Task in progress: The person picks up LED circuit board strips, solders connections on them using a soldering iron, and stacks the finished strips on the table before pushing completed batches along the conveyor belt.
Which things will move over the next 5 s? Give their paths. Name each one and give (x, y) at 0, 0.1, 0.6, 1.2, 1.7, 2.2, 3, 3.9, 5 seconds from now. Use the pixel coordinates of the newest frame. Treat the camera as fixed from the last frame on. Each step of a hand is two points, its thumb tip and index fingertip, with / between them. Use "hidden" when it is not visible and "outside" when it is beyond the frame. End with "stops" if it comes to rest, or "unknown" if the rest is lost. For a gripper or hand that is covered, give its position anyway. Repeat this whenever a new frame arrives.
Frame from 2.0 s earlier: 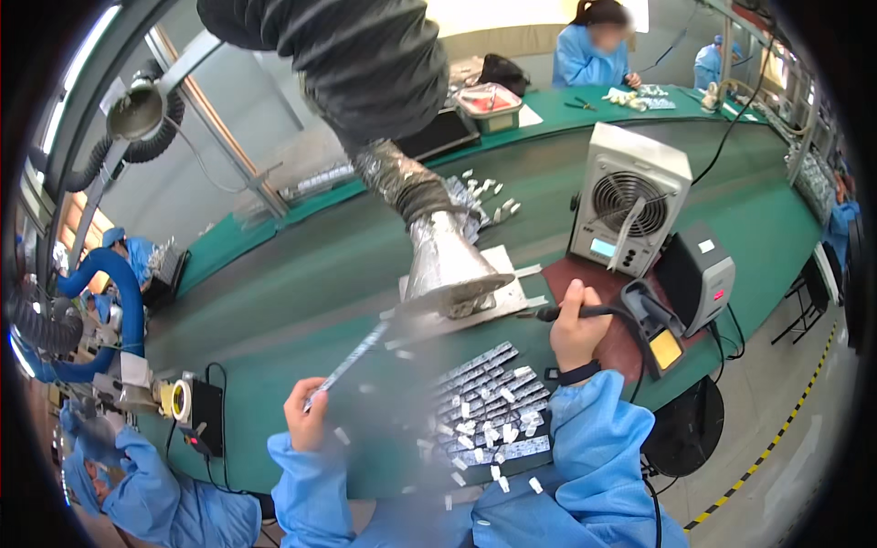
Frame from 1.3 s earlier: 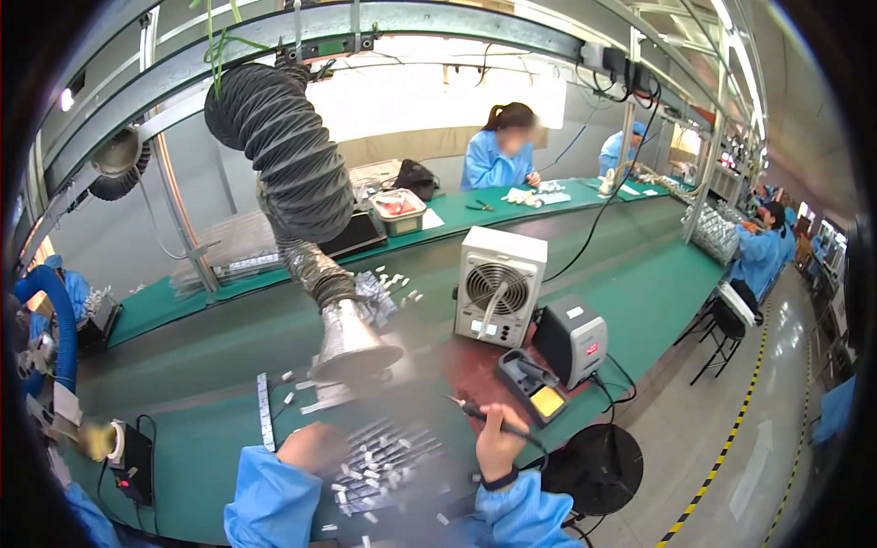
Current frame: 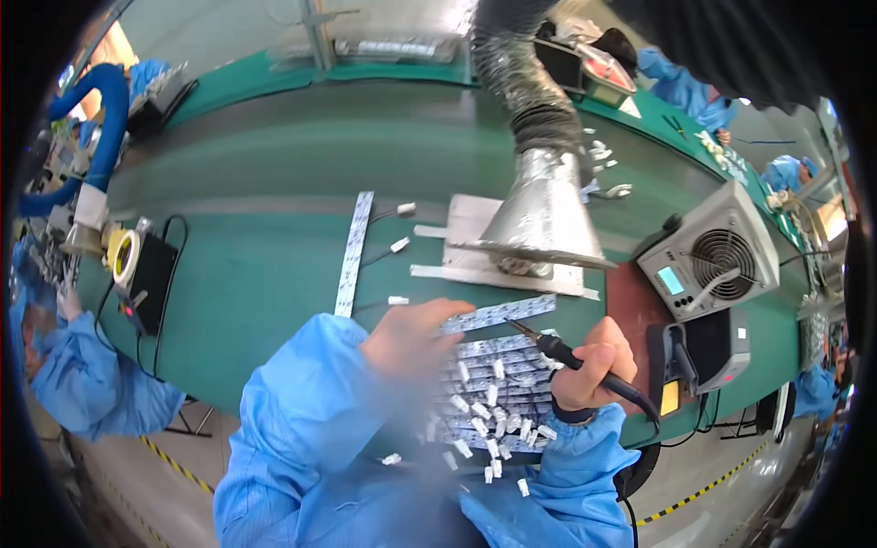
black soldering iron: (573, 359) (559, 362) (543, 371) (541, 370) (585, 355) (581, 344) (581, 343) (611, 324) (628, 320)
right hand: (603, 343)/(584, 357) (589, 348)/(573, 360) (571, 357)/(559, 371) (569, 353)/(558, 369) (624, 336)/(599, 355) (611, 316)/(593, 344) (606, 313)/(589, 340) (639, 295)/(617, 319) (659, 296)/(634, 315)

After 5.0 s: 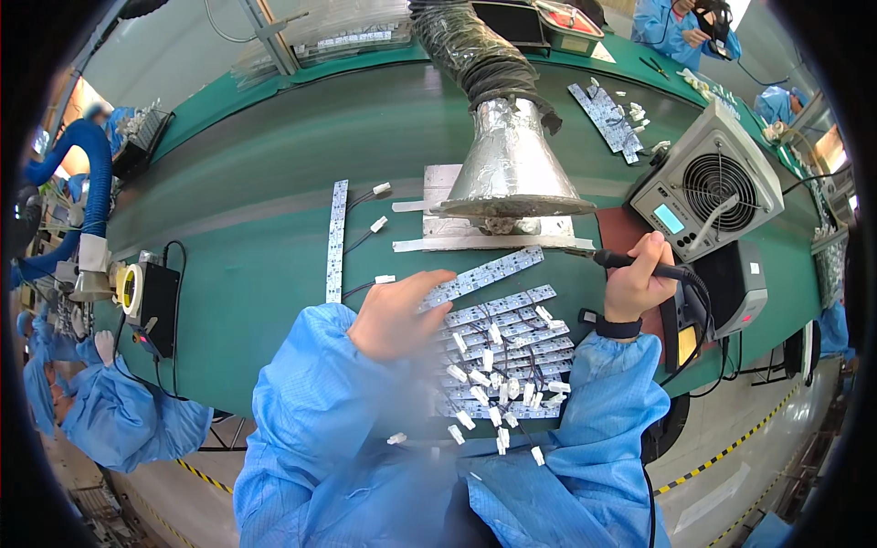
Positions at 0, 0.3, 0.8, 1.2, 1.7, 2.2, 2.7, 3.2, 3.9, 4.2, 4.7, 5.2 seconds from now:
black soldering iron: (628, 262) (632, 257) (618, 256) (611, 253) (626, 268) (547, 324) (531, 328) (527, 328) (562, 310) (568, 295) stops
white LED circuit strip with connectors: (481, 275) (455, 274) (310, 245) (318, 253) stops
white LED circuit strip with connectors: (496, 307) (496, 307) (496, 307) (496, 307) (484, 282) (477, 279) stops
left hand: (445, 306)/(449, 276) (419, 299)/(422, 276) (308, 284)/(294, 264) (403, 320)/(398, 291) (445, 301)/(442, 281) (451, 316)/(450, 281) (452, 316)/(452, 281) (452, 314)/(454, 282) (450, 316)/(448, 284) stops
right hand: (656, 231)/(633, 255) (661, 225)/(637, 249) (648, 224)/(622, 248) (643, 221)/(618, 246) (657, 236)/(632, 263) (577, 305)/(569, 323) (546, 308)/(546, 325) (542, 304)/(543, 323) (591, 283)/(575, 305) (594, 263)/(584, 292) (589, 260)/(578, 287) (586, 259)/(575, 283)

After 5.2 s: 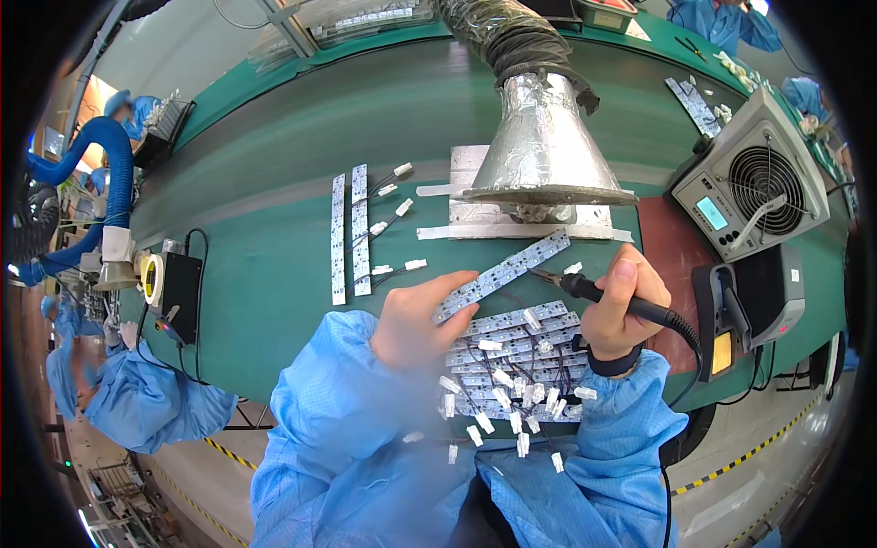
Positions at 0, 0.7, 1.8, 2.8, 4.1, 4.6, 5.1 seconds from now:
black soldering iron: (599, 295) (648, 270) (631, 267) (631, 267) (643, 266) stops
right hand: (625, 259)/(611, 284) (684, 236)/(659, 265) (656, 228)/(635, 257) (653, 228)/(633, 257) (674, 229)/(651, 258) (675, 229)/(651, 258) unknown

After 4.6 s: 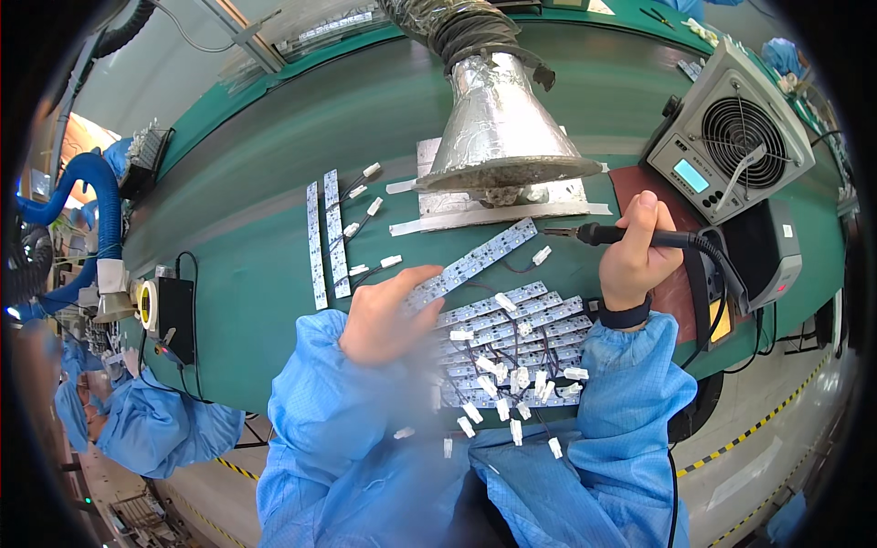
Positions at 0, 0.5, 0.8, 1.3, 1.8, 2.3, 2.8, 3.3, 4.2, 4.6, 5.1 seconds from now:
black soldering iron: (617, 236) (620, 235) (622, 235) (618, 229) (633, 228) (628, 234) (635, 241) (607, 250) (602, 248) (628, 223) (618, 220)
white LED circuit strip with connectors: (471, 264) (470, 265) (469, 264) (462, 262) (450, 261) (450, 261) (450, 261) (454, 261) (455, 265) (443, 266) (279, 235)
left hand: (437, 304)/(437, 270) (437, 304)/(436, 270) (437, 303)/(434, 271) (431, 294)/(428, 269) (419, 282)/(422, 268) (414, 288)/(422, 273) (416, 303)/(420, 276) (422, 314)/(424, 276) (419, 318)/(420, 282) (416, 298)/(414, 269) (287, 273)/(281, 265)

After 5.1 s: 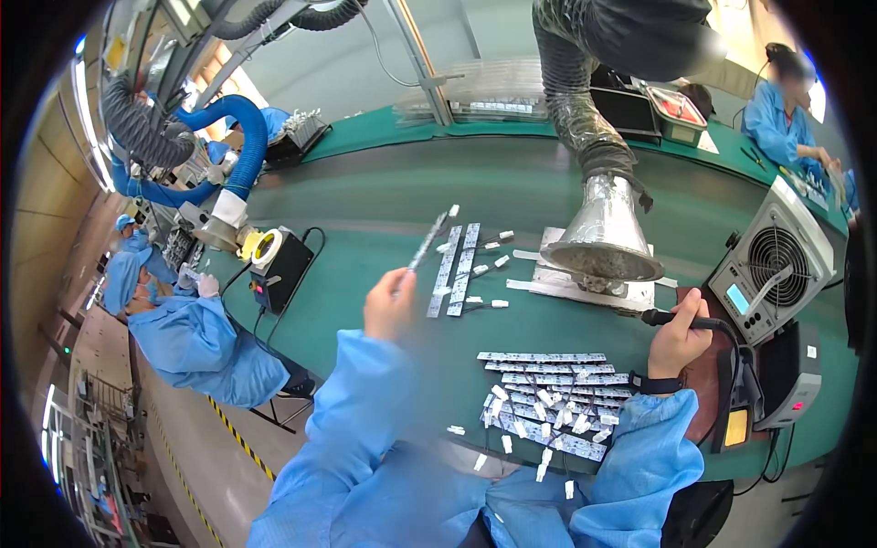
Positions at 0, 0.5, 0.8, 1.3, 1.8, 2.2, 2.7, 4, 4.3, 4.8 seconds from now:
white LED circuit strip with connectors: (421, 251) (433, 248) (451, 252) (444, 261) stops
left hand: (412, 282)/(406, 275) (431, 281)/(427, 269) (451, 275)/(449, 262) (456, 422)/(453, 426) (479, 428)/(472, 412) (437, 463)/(426, 451) (459, 504)/(446, 497) (466, 479)/(460, 468) (478, 481)/(473, 470) (492, 465)/(490, 453)
right hand: (696, 289)/(676, 313) (688, 288)/(667, 314) (688, 286)/(667, 311) (690, 281)/(678, 284) (752, 383)/(728, 388) (654, 382)/(653, 367) (630, 374)/(630, 363) (677, 420)/(678, 422) (675, 425)/(676, 429) (676, 433)/(676, 435)

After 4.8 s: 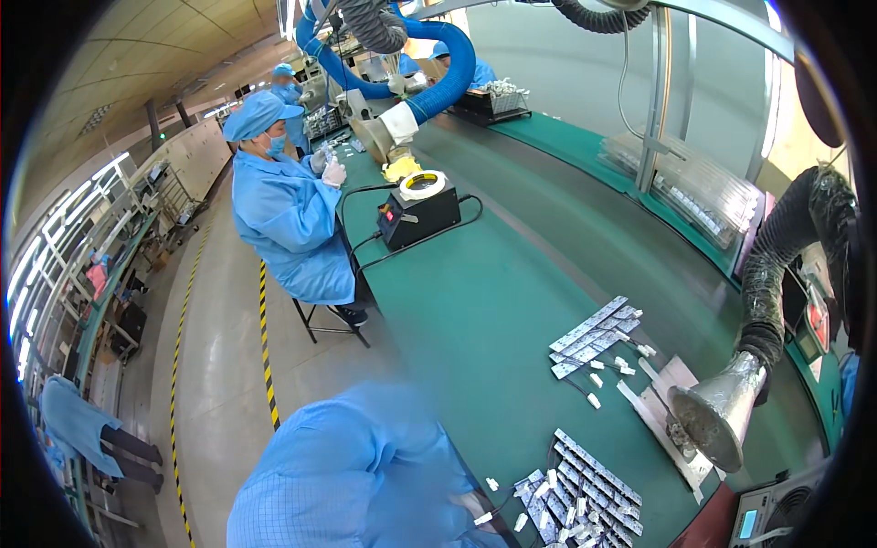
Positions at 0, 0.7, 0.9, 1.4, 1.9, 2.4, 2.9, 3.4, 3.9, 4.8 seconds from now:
left hand: (471, 507)/(476, 495) (456, 509)/(462, 498) (451, 510)/(457, 500) (464, 545)/(474, 538) outside outside outside outside outside outside

